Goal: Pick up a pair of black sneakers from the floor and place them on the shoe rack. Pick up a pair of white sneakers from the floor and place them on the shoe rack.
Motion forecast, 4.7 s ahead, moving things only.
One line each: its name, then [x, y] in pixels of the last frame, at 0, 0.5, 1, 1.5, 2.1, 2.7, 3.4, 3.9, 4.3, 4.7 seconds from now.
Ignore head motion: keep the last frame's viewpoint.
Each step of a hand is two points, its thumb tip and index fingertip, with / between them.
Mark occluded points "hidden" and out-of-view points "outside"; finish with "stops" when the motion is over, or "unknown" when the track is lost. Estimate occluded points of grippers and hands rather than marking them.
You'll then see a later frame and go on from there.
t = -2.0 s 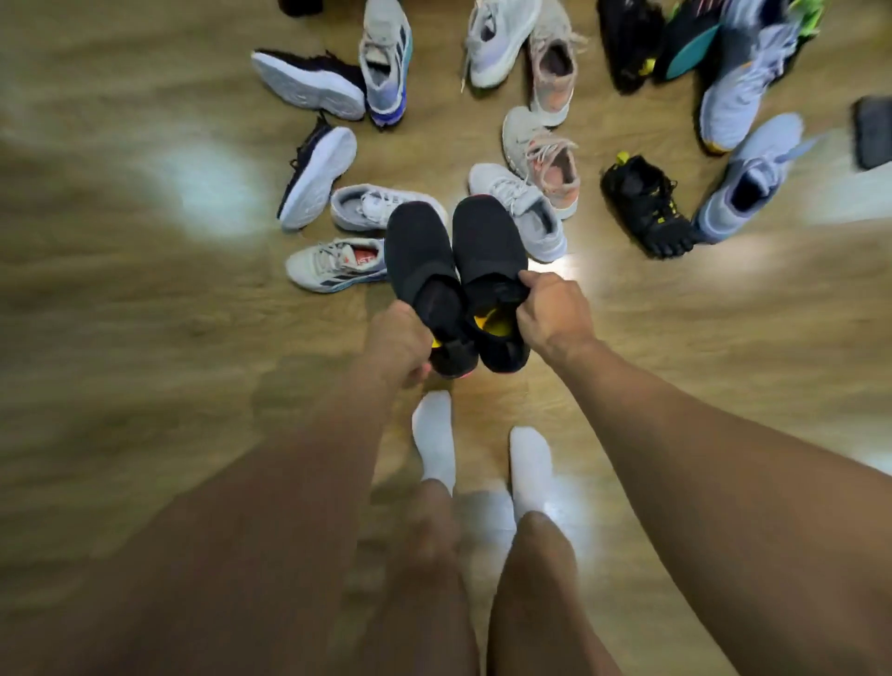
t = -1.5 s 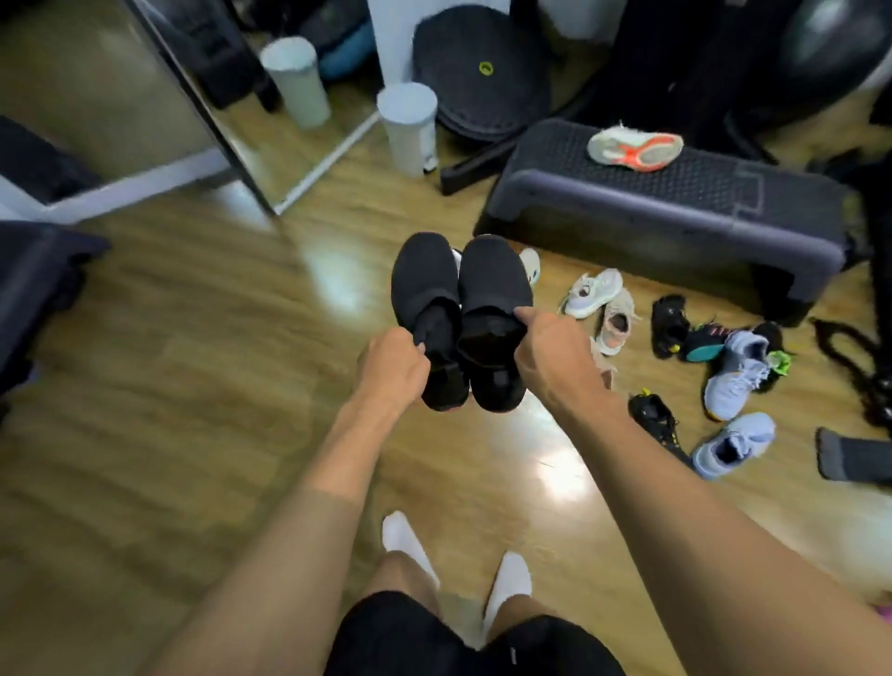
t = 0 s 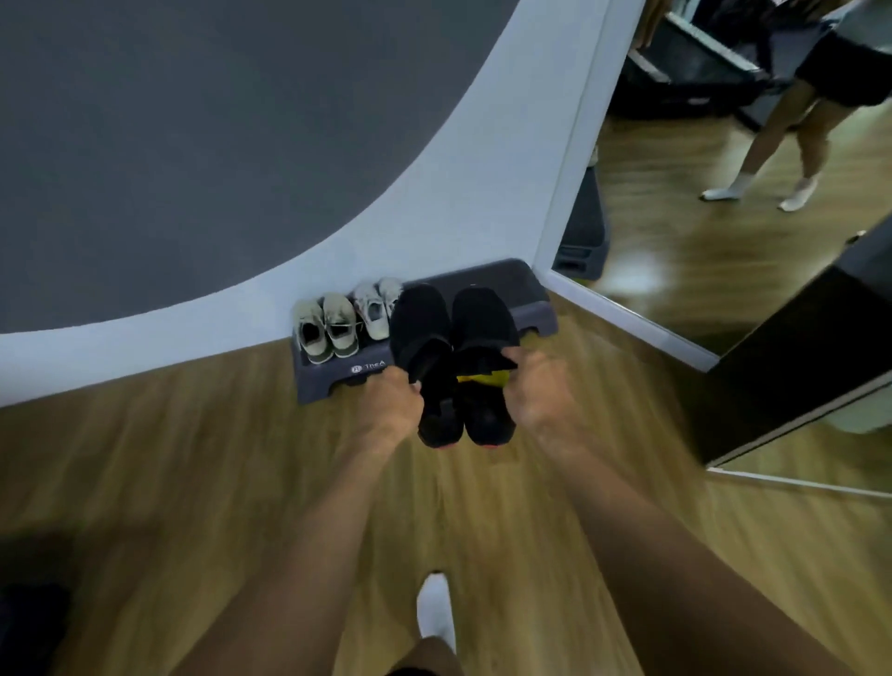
black slip-on sneaker: [426, 362] [424, 249] [425, 275] [423, 291] [428, 285] [493, 190] hidden hidden hidden hidden
black slip-on sneaker: [485, 362] [460, 241] [447, 263] [443, 281] [449, 276] [507, 192] hidden hidden hidden hidden
left hand: [415, 389]/[409, 399] [410, 270]/[412, 282] [418, 296]/[418, 302] [420, 308]/[419, 314] [428, 303]/[418, 304] [576, 214]/[582, 199] [740, 334]/[795, 335] outside outside unknown
right hand: [517, 382]/[502, 357] [485, 256]/[478, 247] [465, 279]/[464, 272] [461, 291]/[456, 294] [462, 288]/[463, 289] [591, 200]/[609, 195] [740, 317]/[797, 362] outside outside unknown

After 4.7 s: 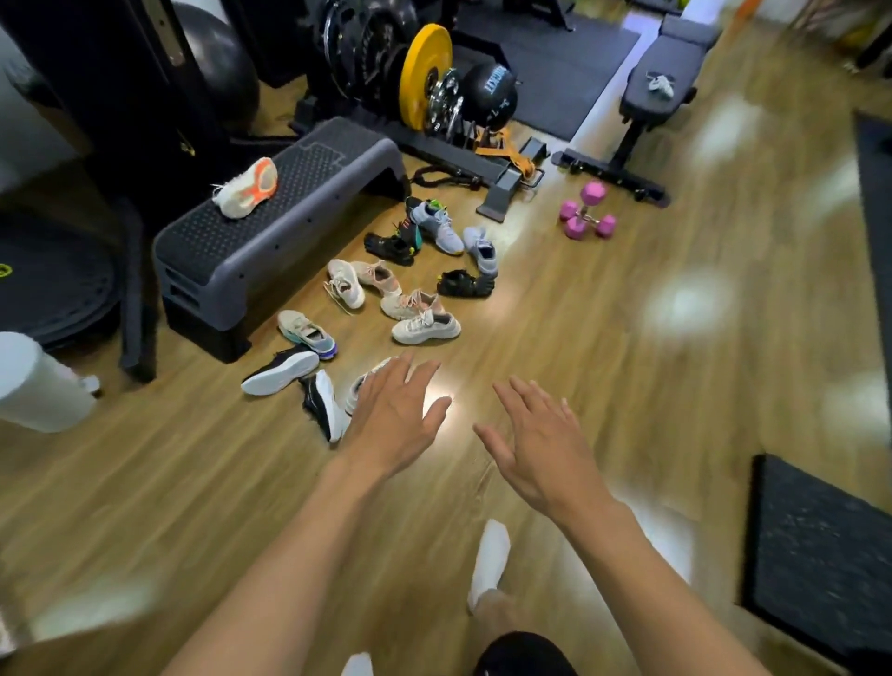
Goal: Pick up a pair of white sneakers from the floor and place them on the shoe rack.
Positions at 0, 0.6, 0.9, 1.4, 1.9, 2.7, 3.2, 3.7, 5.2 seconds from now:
white Puma sneaker: [425, 328] [425, 328] [425, 328] [425, 328] [422, 325] [459, 334] [440, 333] [440, 333] [464, 335]
white Puma sneaker: [365, 382] [365, 382] [365, 382] [365, 382] [365, 382] [365, 382] [380, 379] [378, 371] [445, 363]
left hand: [447, 393]/[437, 354] [467, 273]/[449, 263] [462, 271]/[447, 269] [453, 305]/[439, 310] [443, 325]/[438, 333] [465, 349]/[461, 356] [368, 382]/[359, 379] [357, 384]/[351, 381] [447, 366]/[443, 371]
right hand: [480, 421]/[496, 375] [501, 258]/[503, 243] [464, 259]/[463, 251] [458, 303]/[454, 299] [446, 320]/[446, 316] [484, 349]/[488, 345] [379, 384]/[380, 386] [374, 385]/[373, 387] [478, 344]/[480, 344]

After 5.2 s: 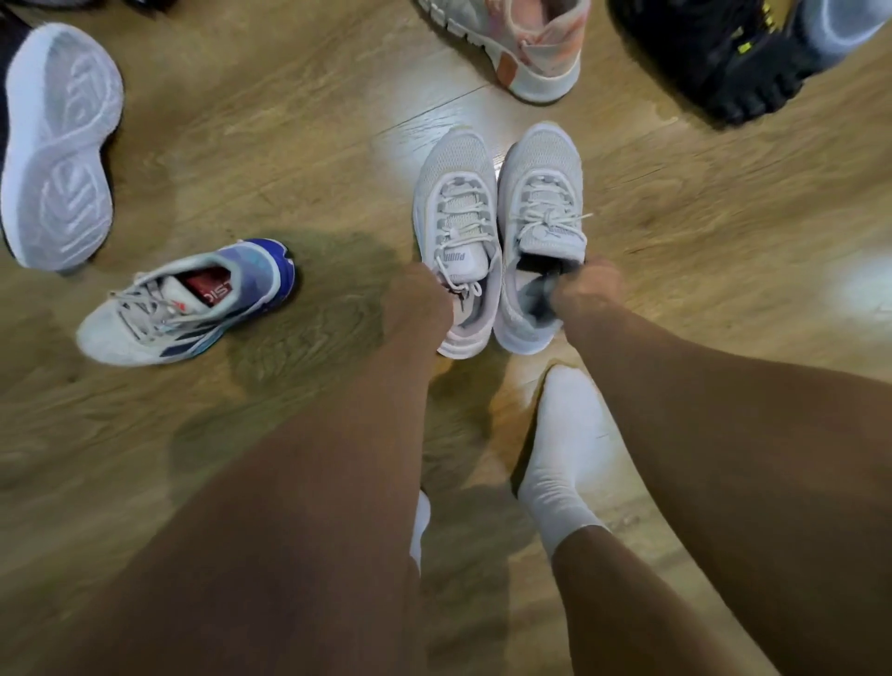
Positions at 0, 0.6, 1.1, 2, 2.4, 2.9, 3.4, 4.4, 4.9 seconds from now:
white Puma sneaker: [539, 234] hidden hidden hidden hidden hidden hidden outside outside
white Puma sneaker: [457, 240] hidden hidden hidden hidden hidden hidden outside outside

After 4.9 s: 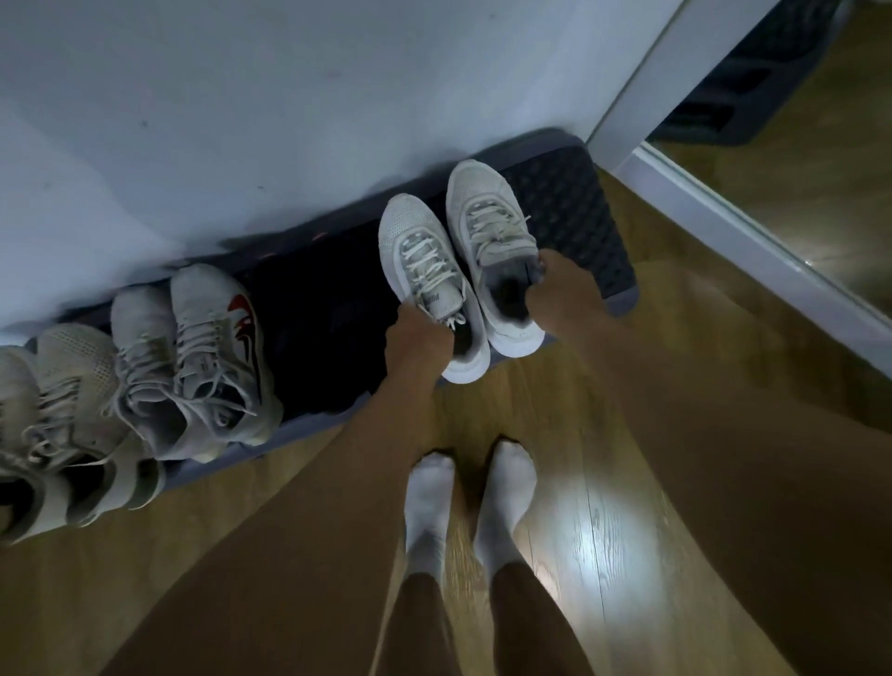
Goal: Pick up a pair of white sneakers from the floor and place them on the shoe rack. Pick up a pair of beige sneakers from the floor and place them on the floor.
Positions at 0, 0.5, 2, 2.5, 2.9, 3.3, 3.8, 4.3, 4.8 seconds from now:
white Puma sneaker: [496, 256] [496, 209] stops
white Puma sneaker: [433, 286] [435, 260] stops

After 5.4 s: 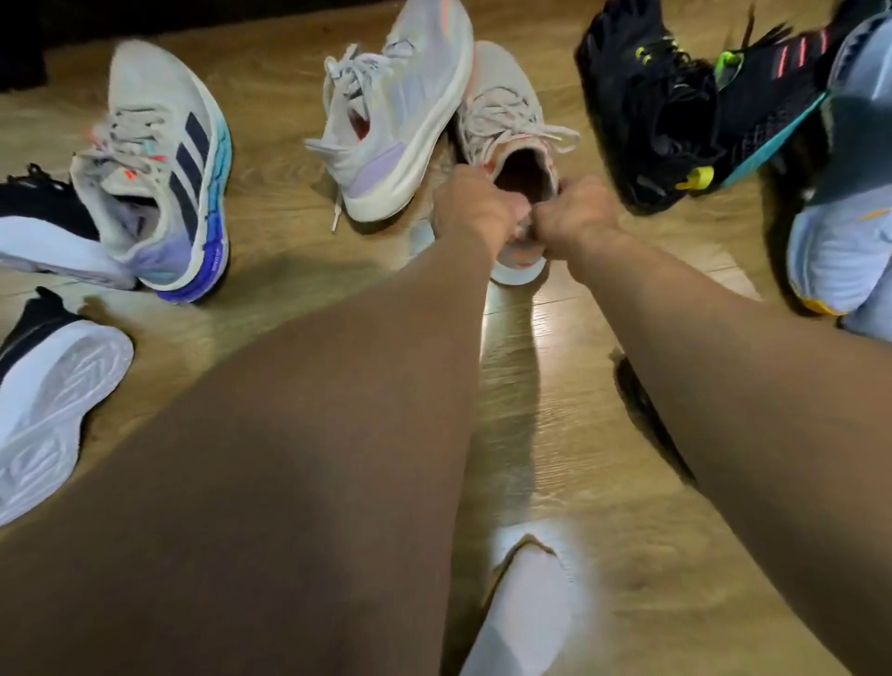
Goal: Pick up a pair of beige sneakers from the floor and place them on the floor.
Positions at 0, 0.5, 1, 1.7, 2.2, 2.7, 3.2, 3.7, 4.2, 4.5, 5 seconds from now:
beige sneaker with orange accents: [327, 425] [322, 429] [313, 435] [280, 478] hidden hidden hidden hidden hidden hidden outside
beige sneaker with orange accents: [507, 156] [445, 403] [408, 410] [371, 456] hidden hidden hidden hidden hidden hidden hidden
left hand: [517, 204]/[491, 191] [421, 477]/[433, 473] [306, 494]/[282, 488] [257, 568]/[265, 574] unknown
right hand: [527, 211]/[536, 205] [481, 476]/[474, 443] [460, 442]/[451, 414] [432, 501]/[427, 458] unknown

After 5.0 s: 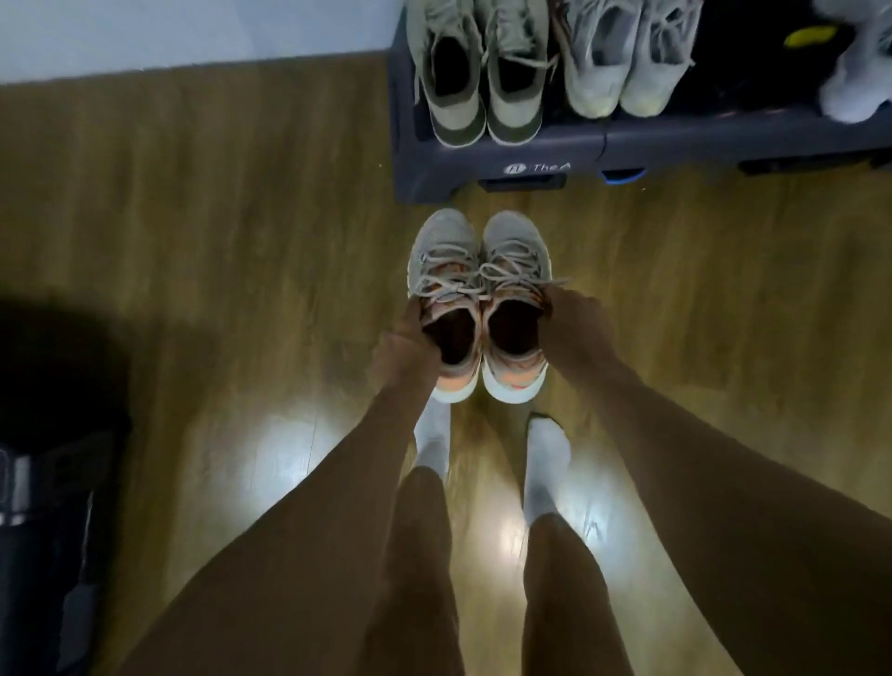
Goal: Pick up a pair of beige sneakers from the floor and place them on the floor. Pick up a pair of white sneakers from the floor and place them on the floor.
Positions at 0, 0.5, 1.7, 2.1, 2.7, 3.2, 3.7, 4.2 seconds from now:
beige sneaker with orange accents: [446, 302] [428, 268] hidden hidden hidden hidden hidden hidden
beige sneaker with orange accents: [516, 304] [470, 266] hidden hidden hidden hidden hidden hidden
left hand: [423, 323]/[423, 297] [419, 292]/[410, 270] unknown
right hand: [548, 307]/[537, 302] [492, 267]/[483, 267] unknown

